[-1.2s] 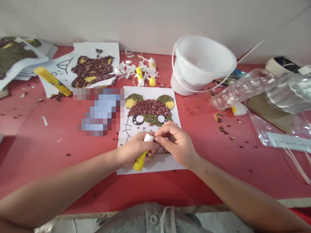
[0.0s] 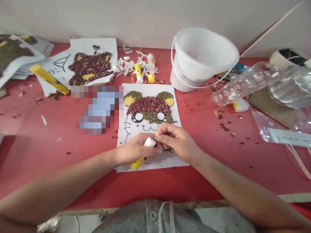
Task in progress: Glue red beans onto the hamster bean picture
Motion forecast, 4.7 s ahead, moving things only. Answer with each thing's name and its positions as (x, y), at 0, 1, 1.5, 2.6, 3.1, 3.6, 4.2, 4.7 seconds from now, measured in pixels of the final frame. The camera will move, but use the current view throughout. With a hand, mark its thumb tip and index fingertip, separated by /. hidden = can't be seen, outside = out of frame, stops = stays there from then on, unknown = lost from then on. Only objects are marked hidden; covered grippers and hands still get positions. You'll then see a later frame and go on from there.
yellow glue stick: (141, 157) (141, 158) (141, 158) (140, 149) (136, 144) stops
single red bean: (155, 138) (165, 122) (165, 121) hidden hidden hidden hidden hidden
left hand: (164, 152)/(158, 150) (165, 152)/(158, 152) (164, 153)/(158, 153) (156, 139)/(156, 139) (140, 125)/(159, 123) (141, 127)/(158, 124) (142, 130)/(162, 126) (142, 132)/(163, 129)
right hand: (154, 137)/(158, 140) (169, 122)/(168, 126) (167, 122)/(166, 123) (173, 118)/(177, 122) (160, 135)/(156, 138) (155, 137)/(151, 141) (162, 133)/(162, 137) (170, 119)/(170, 121)

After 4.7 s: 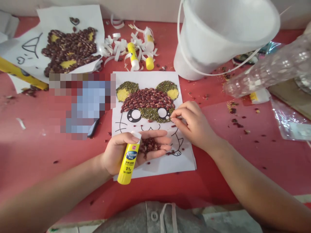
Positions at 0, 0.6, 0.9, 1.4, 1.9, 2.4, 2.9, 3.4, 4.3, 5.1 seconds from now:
yellow glue stick: (129, 159) (131, 152) (130, 150) (130, 150) (130, 151) (130, 151) (130, 151) (130, 151) (129, 154) (129, 158)
handful of red beans: (150, 145) (151, 140) (150, 138) (149, 138) (149, 139) (149, 139) (149, 139) (149, 139) (149, 141) (149, 144)
left hand: (138, 141)/(166, 134) (143, 138)/(167, 129) (140, 137)/(167, 128) (139, 136)/(167, 126) (137, 137)/(167, 128) (139, 137)/(166, 129) (139, 136)/(166, 129) (139, 136)/(166, 129) stops

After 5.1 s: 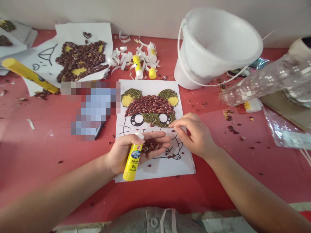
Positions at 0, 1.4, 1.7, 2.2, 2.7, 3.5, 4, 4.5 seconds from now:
yellow glue stick: (134, 158) (131, 156) (130, 155) (118, 134) (178, 26) (198, 41) (217, 52) hidden
white plastic bucket: (216, 47) (216, 47) (216, 47) (216, 47) (221, 43) (232, 52) (228, 51) (234, 53)
handful of red beans: (152, 146) (148, 143) (147, 141) (139, 115) (202, 12) hidden hidden hidden
left hand: (142, 143)/(166, 134) (140, 139)/(162, 131) (137, 136)/(160, 128) (122, 105)/(151, 94) outside outside outside/(262, 13) unknown
right hand: (175, 127)/(173, 130) (167, 137)/(168, 140) (175, 133)/(168, 135) (218, 94)/(234, 67) (212, 86)/(214, 79) (219, 99)/(223, 84) (217, 98)/(220, 85) (215, 100)/(219, 86)

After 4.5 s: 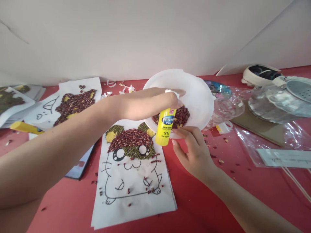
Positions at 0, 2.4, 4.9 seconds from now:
white plastic bucket: (181, 105) (179, 114) (181, 117)
right hand: (177, 140)/(172, 132) (175, 111)/(169, 112) (156, 109)/(153, 111)

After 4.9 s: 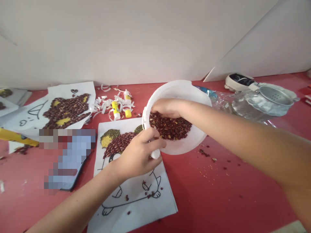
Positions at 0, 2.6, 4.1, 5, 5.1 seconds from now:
right hand: (153, 112)/(150, 114) (149, 110)/(150, 110) (154, 126)/(153, 129) (165, 108)/(156, 111) (166, 109)/(159, 112)

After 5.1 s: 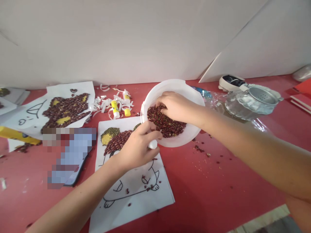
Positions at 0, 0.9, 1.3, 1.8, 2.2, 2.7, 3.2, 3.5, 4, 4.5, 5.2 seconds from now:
yellow glue stick: (153, 144) (153, 145) (153, 145) (151, 138) (136, 145) (121, 202) (115, 210) (114, 211) (115, 213) (109, 210) (112, 212)
white plastic bucket: (173, 113) (174, 113) (174, 113) (172, 107) (167, 105) stops
handful of red beans: hidden hidden hidden (165, 106) (170, 91) (138, 155) (121, 182) (116, 188) (122, 185) (116, 183) (116, 187)
left hand: (153, 143)/(162, 141) (153, 143)/(162, 142) (153, 144)/(163, 143) (151, 138)/(163, 132) (144, 145)/(153, 122) (115, 184)/(135, 160) (108, 187)/(116, 180) (106, 188)/(118, 176) (110, 187)/(125, 175) (104, 184)/(111, 184) (105, 186)/(115, 177)
right hand: (163, 107)/(157, 111) (160, 114)/(154, 117) (153, 121)/(153, 123) (152, 98)/(161, 107) (157, 78)/(167, 93) (134, 122)/(144, 152) (128, 149)/(126, 172) (128, 154)/(126, 174) (137, 150)/(125, 175) (115, 166)/(113, 179) (125, 180)/(118, 187)

